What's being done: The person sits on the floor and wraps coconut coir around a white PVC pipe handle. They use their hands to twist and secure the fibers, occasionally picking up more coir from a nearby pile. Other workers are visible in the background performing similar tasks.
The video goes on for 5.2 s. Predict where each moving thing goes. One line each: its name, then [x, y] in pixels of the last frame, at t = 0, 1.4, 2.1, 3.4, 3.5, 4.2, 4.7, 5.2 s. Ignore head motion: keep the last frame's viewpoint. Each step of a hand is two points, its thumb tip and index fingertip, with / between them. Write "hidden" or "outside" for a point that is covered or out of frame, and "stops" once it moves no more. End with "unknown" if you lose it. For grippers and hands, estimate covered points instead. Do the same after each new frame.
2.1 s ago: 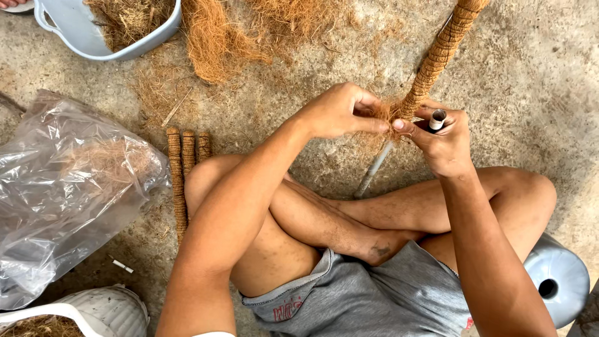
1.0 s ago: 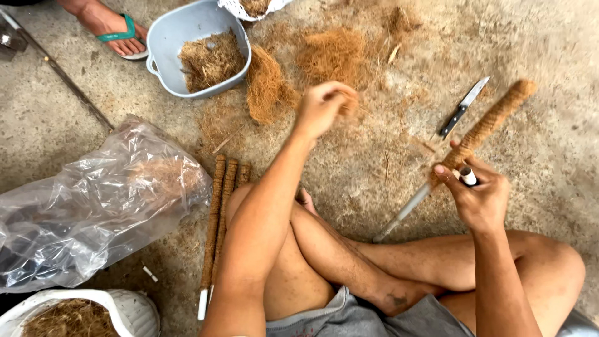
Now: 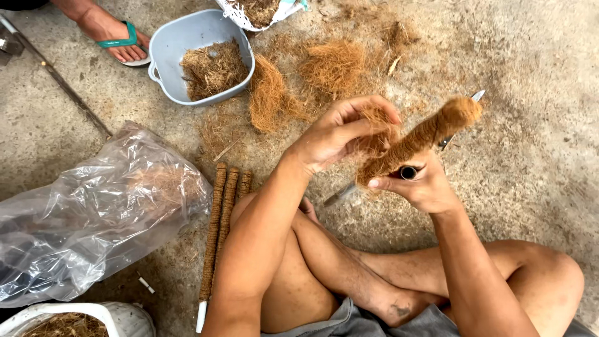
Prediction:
coir-wrapped PVC pole: [401, 154] [486, 153] [457, 145] [454, 150] [450, 152] [453, 156] [457, 163] [460, 173]
black thread spool on white tube: [407, 172] [495, 177] [469, 168] [470, 175] [467, 175] [472, 177] [486, 179] [501, 188]
small tuft of coir: [376, 129] [355, 95] [399, 152] [433, 183] [435, 183] hidden hidden hidden
left hand: [379, 122]/[390, 115] [354, 79]/[361, 70] [409, 151]/[406, 140] [435, 185]/[429, 161] [436, 190]/[429, 164] [442, 180]/[438, 166] [455, 188]/[443, 173] [456, 193]/[446, 177]
right hand: [373, 182]/[375, 172] [454, 175]/[470, 186] [434, 163]/[436, 154] [446, 169]/[445, 174] [444, 168]/[444, 172] [448, 170]/[448, 180] [465, 170]/[462, 190] [480, 174]/[480, 199]

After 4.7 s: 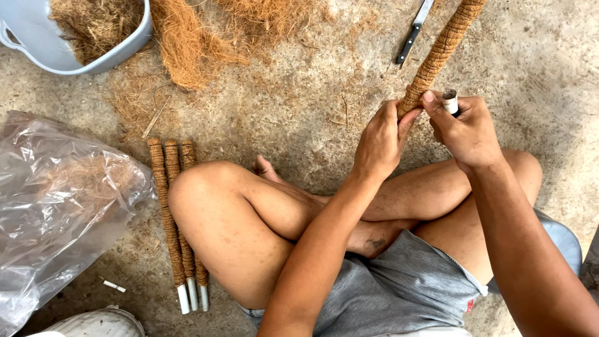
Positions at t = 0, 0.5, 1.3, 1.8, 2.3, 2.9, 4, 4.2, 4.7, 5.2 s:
coir-wrapped PVC pole: [417, 88] [420, 99] [420, 98] [483, 199] [448, 141] [403, 99] [467, 170] [471, 194] [380, 112] [404, 97]
black thread spool on white tube: [450, 103] [466, 110] [386, 173] [458, 143] [455, 136] [452, 128] [418, 142] [451, 140] [459, 113] [396, 173]
left hand: [417, 117]/[403, 102] [419, 122]/[407, 105] [423, 111]/[415, 117] [462, 204]/[453, 184] [437, 162]/[433, 154] [408, 124]/[408, 120] [451, 176]/[441, 170] [469, 192]/[454, 182] [403, 126]/[398, 140] [411, 109]/[404, 121]
right hand: [427, 96]/[425, 120] [443, 98]/[444, 127] [398, 160]/[399, 151] [449, 160]/[453, 142] [452, 135]/[450, 138] [423, 125]/[442, 153] [421, 158]/[423, 142] [440, 158]/[467, 157] [430, 119]/[445, 139] [398, 168]/[404, 165]

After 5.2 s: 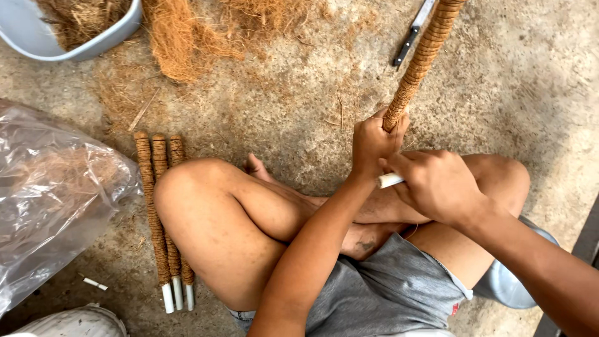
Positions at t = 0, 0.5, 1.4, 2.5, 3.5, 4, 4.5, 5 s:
coir-wrapped PVC pole: [401, 103] [460, 170] [401, 106] [404, 94] [405, 99] [424, 98] [432, 101] [408, 106]
black thread spool on white tube: [391, 179] [396, 161] [429, 124] [428, 115] [432, 119] [448, 120] [448, 129] [427, 126]
long bundle of orange coir: [180, 40] [180, 40] [180, 40] [180, 40] [180, 40] [180, 40] [180, 40] [270, 51]
left hand: [407, 115]/[399, 127] [448, 164]/[432, 163] [405, 134]/[396, 131] [388, 132]/[391, 122] [391, 126]/[392, 113] [388, 118]/[381, 97] [248, 76]/[256, 57] [329, 46]/[326, 46]
right hand: [393, 174]/[399, 171] [408, 163]/[411, 158] [399, 132]/[399, 129] [398, 118]/[404, 126] [400, 127]/[406, 110] [416, 125]/[419, 121] [421, 129]/[434, 137] [404, 133]/[410, 126]

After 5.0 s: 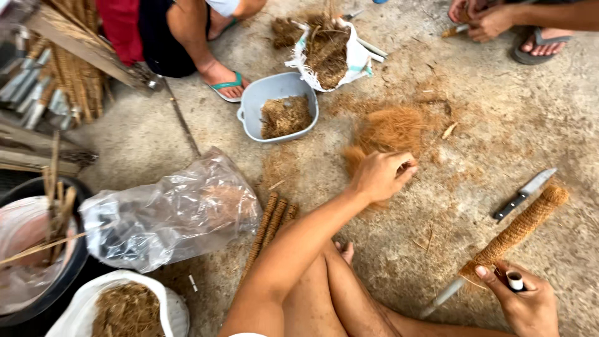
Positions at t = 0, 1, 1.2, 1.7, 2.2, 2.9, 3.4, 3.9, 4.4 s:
coir-wrapped PVC pole: [494, 251] [507, 252] [499, 249] [490, 250] [485, 241] [476, 235] [471, 237] [418, 209] [407, 205]
black thread spool on white tube: [515, 281] [519, 285] [511, 282] [511, 276] [496, 271] [487, 267] [481, 268] [436, 228] [424, 219]
long bundle of orange coir: [358, 159] [359, 167] [329, 166] [317, 176] [326, 168] [327, 171] [337, 169] [356, 174] [360, 176]
left hand: [412, 173]/[412, 173] [331, 105]/[331, 107] [293, 97]/[291, 100] [280, 134]/[264, 126] [342, 179]/[344, 176] [331, 176]/[325, 173] [343, 182]/[339, 182] [376, 191]/[369, 192] [393, 206]/[387, 203]
right hand: [483, 275]/[496, 274] [483, 274]/[504, 296] [478, 268]/[498, 295] [478, 260]/[493, 285] [462, 259]/[482, 283] [454, 258]/[473, 277] [448, 260]/[468, 279] [409, 228]/[417, 224] [402, 223]/[406, 225]

